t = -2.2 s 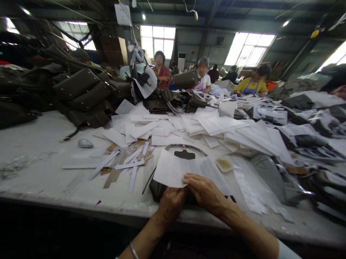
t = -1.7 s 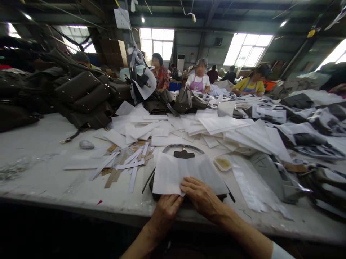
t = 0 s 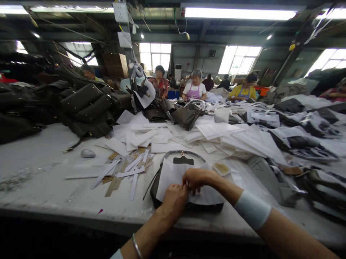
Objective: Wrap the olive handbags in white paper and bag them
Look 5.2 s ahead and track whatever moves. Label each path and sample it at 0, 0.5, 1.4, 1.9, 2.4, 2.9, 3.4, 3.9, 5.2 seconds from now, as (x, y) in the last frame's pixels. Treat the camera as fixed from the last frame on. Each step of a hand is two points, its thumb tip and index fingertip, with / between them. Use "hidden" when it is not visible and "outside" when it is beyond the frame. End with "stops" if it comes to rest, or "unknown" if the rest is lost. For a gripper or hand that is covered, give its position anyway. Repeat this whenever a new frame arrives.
olive handbag: (187, 184) (185, 185) (186, 186) (187, 187) (187, 188) (185, 187) (185, 187) (185, 187) (185, 192)
thin white wrapping sheet: (187, 181) (185, 182) (186, 187) (187, 188) (187, 190) (184, 186) stops
left hand: (182, 192)/(186, 190) (181, 179)/(183, 179) (180, 172)/(176, 171) (178, 169)/(176, 172) (173, 170)/(174, 171) (182, 180)/(189, 185) (184, 184)/(193, 184) (187, 192)/(192, 193) (193, 207)/(190, 200)
right hand: (191, 190)/(185, 191) (186, 183)/(184, 180) (188, 169)/(191, 175) (189, 168)/(193, 159) (193, 163)/(189, 173) (185, 173)/(191, 177) (185, 173)/(190, 177) (185, 172)/(190, 177) (187, 188)/(184, 194)

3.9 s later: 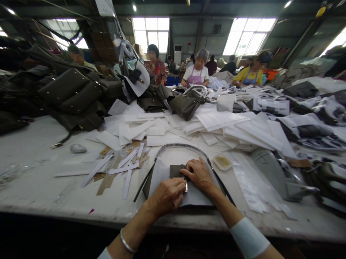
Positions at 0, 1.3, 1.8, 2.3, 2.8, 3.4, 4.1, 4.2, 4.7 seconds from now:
left hand: (184, 192)/(189, 192) (190, 206)/(187, 198) (195, 216)/(188, 194) (189, 205)/(186, 195) (186, 205)/(191, 194) (186, 201)/(194, 192) (162, 197)/(165, 187) (151, 175)/(156, 175) (159, 142)/(158, 138)
right hand: (182, 168)/(187, 172) (184, 187)/(180, 193) (184, 187)/(185, 194) (183, 188)/(186, 190) (184, 183)/(184, 181) (183, 183)/(182, 168) (185, 188)/(183, 171) stops

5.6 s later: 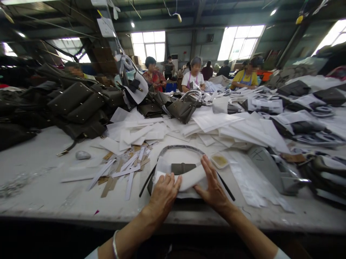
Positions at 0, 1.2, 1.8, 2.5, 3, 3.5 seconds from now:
translucent plastic strip: (247, 183) (247, 183) (247, 183) (247, 183) (244, 174) (247, 176)
left hand: (173, 185)/(180, 176) (186, 196)/(191, 186) (188, 197)/(194, 187) (184, 196)/(196, 187) (186, 196)/(196, 187) (193, 195)/(198, 185)
right hand: (197, 181)/(199, 161) (198, 202)/(191, 188) (203, 207)/(198, 188) (237, 183)/(234, 183) (249, 188)/(246, 191) (263, 191)/(256, 192)

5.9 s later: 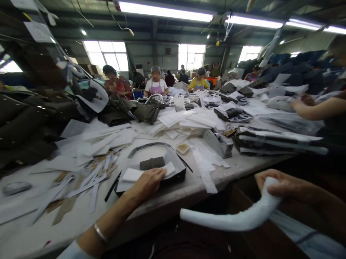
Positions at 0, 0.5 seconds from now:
right hand: (263, 191)/(266, 197) (178, 170)/(183, 174)

